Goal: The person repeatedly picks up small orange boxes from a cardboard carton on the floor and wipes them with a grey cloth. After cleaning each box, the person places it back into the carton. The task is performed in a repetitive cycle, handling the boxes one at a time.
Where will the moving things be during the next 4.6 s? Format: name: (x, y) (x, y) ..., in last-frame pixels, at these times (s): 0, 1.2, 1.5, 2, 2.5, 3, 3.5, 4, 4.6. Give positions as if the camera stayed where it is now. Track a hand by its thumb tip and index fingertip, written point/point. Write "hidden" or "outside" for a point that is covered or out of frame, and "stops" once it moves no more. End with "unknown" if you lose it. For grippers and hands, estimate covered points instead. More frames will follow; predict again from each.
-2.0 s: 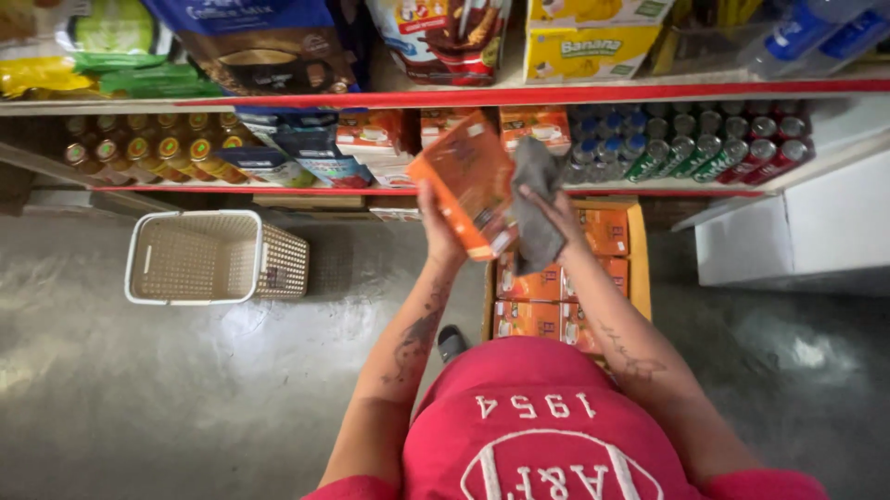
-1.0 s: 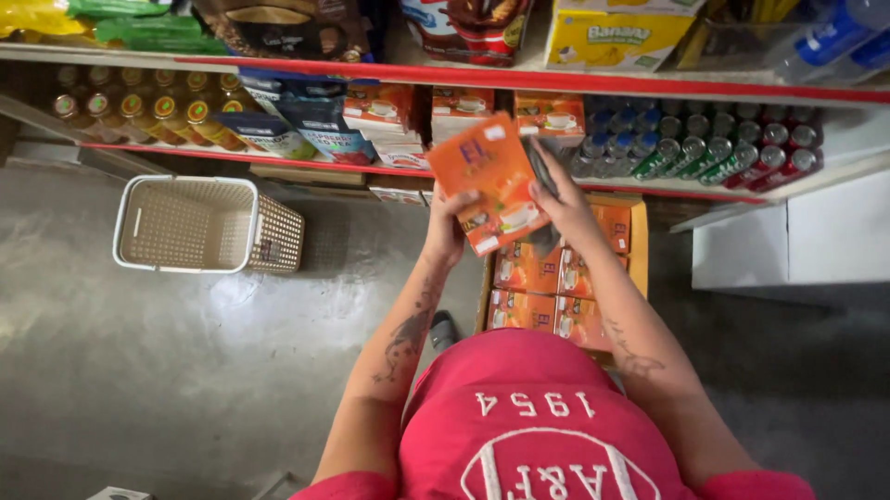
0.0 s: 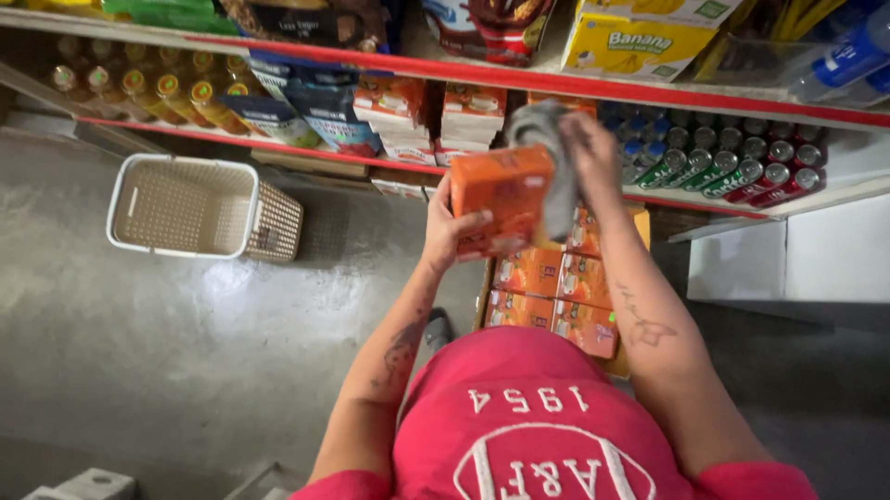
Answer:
grey cloth: (548, 150) (509, 188) (503, 226) (502, 162) (574, 198) (553, 197) (487, 216) (519, 152) (506, 175)
small orange box: (498, 203) (470, 189) (460, 174) (447, 147) (484, 187) (519, 202) (486, 225) (506, 225) (460, 198)
left hand: (494, 215)/(476, 172) (456, 162)/(457, 148) (427, 157)/(425, 146) (424, 156)/(457, 142) (444, 165)/(492, 173) (497, 175)/(502, 173) (489, 227)/(502, 190) (518, 252)/(495, 163) (428, 179)/(452, 169)
right hand: (551, 135)/(542, 136) (506, 170)/(520, 141) (494, 191)/(513, 175) (522, 196)/(533, 160) (575, 166)/(566, 138) (536, 169)/(534, 150) (490, 193)/(488, 150) (509, 145)/(512, 127) (493, 173)/(508, 165)

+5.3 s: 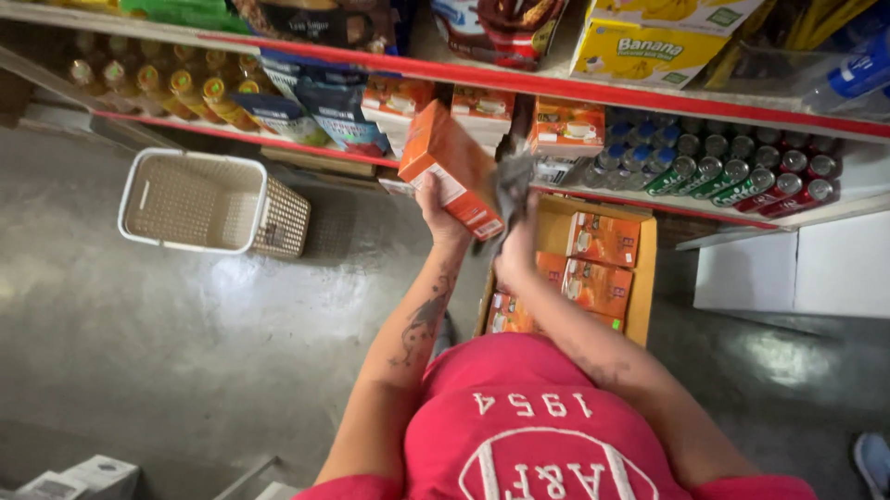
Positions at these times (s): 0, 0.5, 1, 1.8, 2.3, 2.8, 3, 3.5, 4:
grey cloth: (510, 189) (536, 174) (464, 210) (577, 246) (580, 271) (561, 259) (545, 267) (548, 279) (569, 294)
small orange box: (452, 169) (475, 148) (461, 169) (528, 244) (554, 242) (547, 228) stops
left hand: (426, 172)/(433, 159) (427, 152)/(420, 142) (456, 176)/(478, 172) (470, 206)/(512, 231) (535, 272)/(512, 254) (519, 261)/(510, 237) (516, 283)/(515, 262) (528, 277)/(498, 251) (533, 311)/(518, 285)
right hand: (506, 188)/(509, 181) (520, 163)/(542, 153) (469, 212)/(458, 167) (553, 241)/(573, 221) (573, 255)/(596, 252) (556, 261)/(568, 240) (547, 277)/(545, 247) (553, 294)/(547, 270) (568, 298)/(566, 278)

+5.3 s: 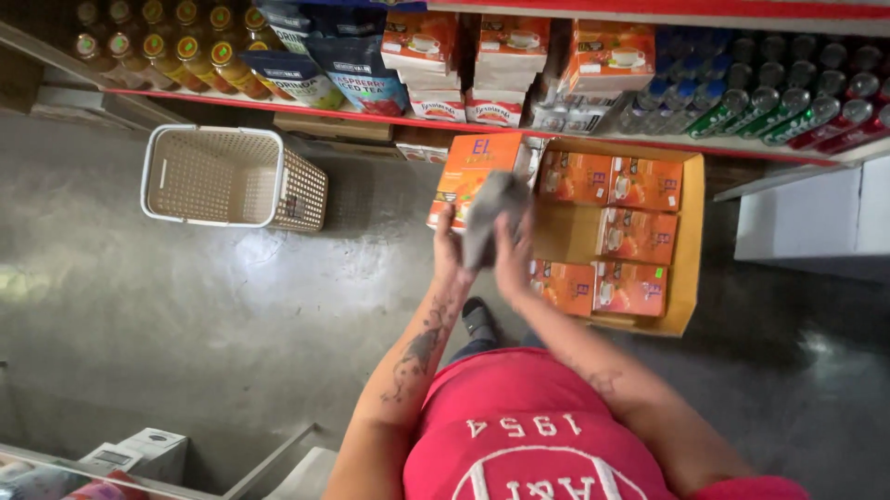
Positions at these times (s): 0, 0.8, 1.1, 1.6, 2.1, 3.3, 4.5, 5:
grey cloth: (494, 215) (493, 180) (583, 120) (593, 122) (551, 118) (610, 102) (590, 85) (614, 183)
small orange box: (474, 178) (521, 142) (519, 165) (546, 184) (545, 194) (547, 147) (564, 163) (566, 193)
left hand: (452, 198)/(468, 196) (471, 174)/(464, 180) (486, 176)/(504, 172) (490, 157)/(479, 157) (490, 137)/(566, 134) (493, 134)/(482, 121) (564, 154)/(530, 137) (523, 161)/(522, 177)
right hand: (500, 206)/(520, 186) (486, 209)/(499, 190) (560, 128)/(604, 115) (565, 143)/(581, 97) (562, 133)/(562, 83) (563, 145)/(610, 89) (583, 103)/(593, 94) (591, 185)/(627, 164)

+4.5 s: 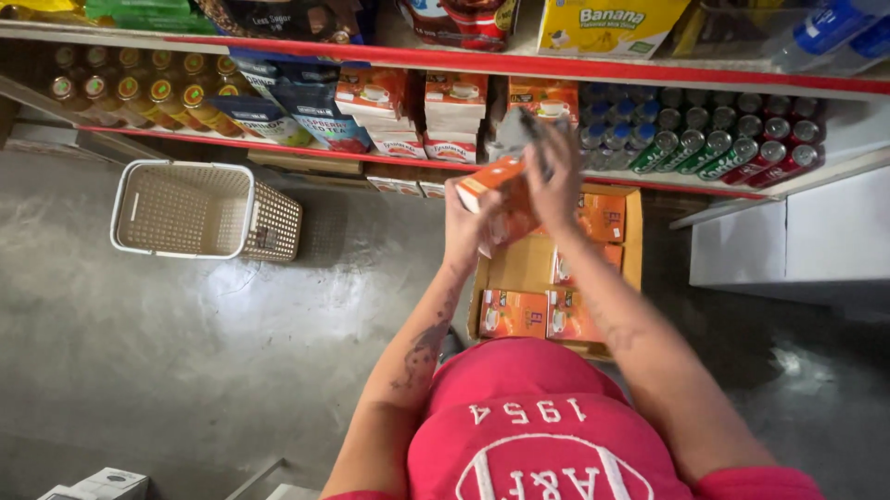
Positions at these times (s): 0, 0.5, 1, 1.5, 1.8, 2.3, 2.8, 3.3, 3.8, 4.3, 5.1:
grey cloth: (526, 136) (559, 220) (568, 268) (565, 248) (550, 275) (542, 267) (524, 302) (574, 219) (523, 209) (505, 206) (534, 237)
small orange box: (501, 203) (511, 227) (538, 238) (536, 202) stops
small orange box: (512, 314) (512, 314) (512, 314) (512, 314) (512, 314) (512, 314) (512, 333) (525, 240) (483, 233) (470, 185) (492, 246)
left hand: (506, 195)/(477, 180) (473, 201)/(475, 216) (512, 276)/(492, 254) (518, 248)/(493, 226) (501, 310)/(492, 275) (521, 278)/(515, 267) (508, 339)/(500, 311) (513, 259)/(487, 234) (488, 252)/(463, 228) (441, 198)/(439, 203) (501, 241)/(483, 209)
right hand: (521, 152)/(530, 144) (538, 221)/(569, 203) (555, 260)/(577, 255) (556, 250)/(575, 240) (552, 307)/(557, 285) (546, 278)/(550, 259) (532, 326)/(533, 306) (567, 223)/(583, 220) (520, 189)/(521, 188) (498, 198)/(529, 192) (537, 199)/(551, 189)

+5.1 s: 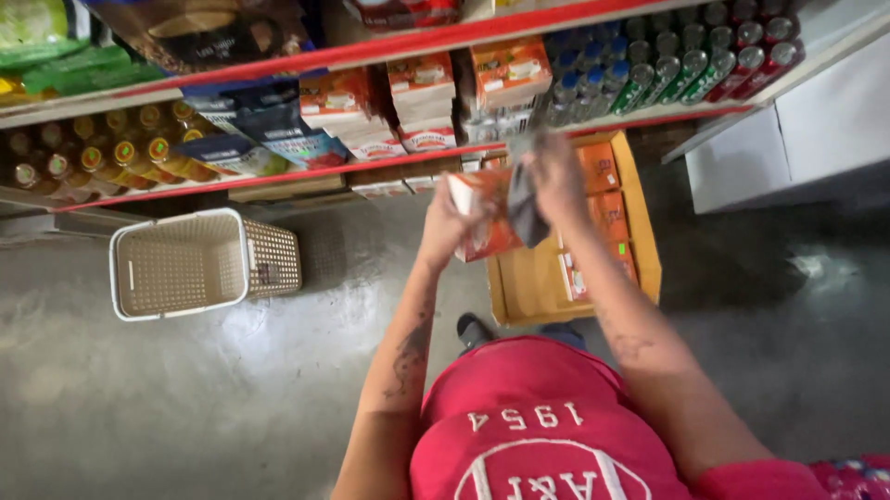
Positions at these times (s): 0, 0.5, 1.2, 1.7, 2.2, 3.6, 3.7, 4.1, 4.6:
grey cloth: (526, 194) (540, 214) (566, 110) (560, 94) (600, 112) (603, 126) (603, 172) (583, 263) (576, 262)
small orange box: (485, 214) (490, 213) (533, 156) (547, 152) (583, 151) (545, 158) (548, 172) (545, 247) (539, 231)
left hand: (493, 207)/(467, 179) (489, 199)/(471, 178) (539, 180)/(509, 161) (554, 177)/(527, 152) (558, 115)/(521, 124) (523, 157)/(506, 149) (523, 172)/(514, 172) (537, 301)/(529, 292) (530, 274)/(519, 282)
right hand: (519, 154)/(531, 140) (529, 207)/(524, 166) (561, 148)/(556, 142) (557, 124)/(549, 120) (591, 124)/(585, 111) (581, 142)/(606, 127) (586, 170)/(605, 165) (563, 259)/(572, 264) (567, 268)/(587, 263)

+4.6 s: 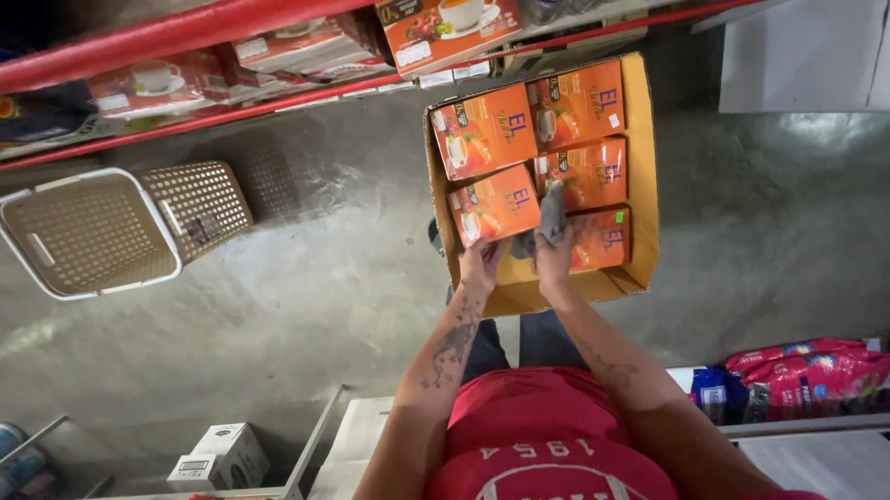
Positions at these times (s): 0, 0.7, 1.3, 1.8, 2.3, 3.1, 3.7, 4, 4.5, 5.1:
grey cloth: (545, 219) (531, 223) (542, 230) (586, 232) (516, 200) (451, 249) (526, 130) (503, 214) (497, 195) (444, 245)
small orange box: (494, 206) (486, 196) (476, 195) (476, 195) (476, 195) hidden hidden hidden hidden hidden
small orange box with green sticker: (595, 240) (595, 240) (595, 240) (555, 247) (511, 256) (413, 229) (438, 262) (411, 221) (414, 256) (371, 234)
left hand: (491, 234)/(481, 237) (471, 226)/(465, 232) (486, 228)/(475, 235) (555, 261)/(526, 238) (520, 234)/(499, 203) (380, 206)/(410, 198) (402, 218)/(419, 196) (387, 203)/(401, 186) (453, 227)/(412, 166) (361, 194)/(394, 168)
right hand: (534, 229)/(559, 219) (520, 227)/(535, 225) (558, 250)/(566, 222) (610, 225)/(627, 201) (512, 190)/(521, 172) (463, 236)/(494, 197) (533, 146)/(525, 132) (488, 220)/(467, 202) (457, 237)/(474, 206) (442, 261)/(435, 236)

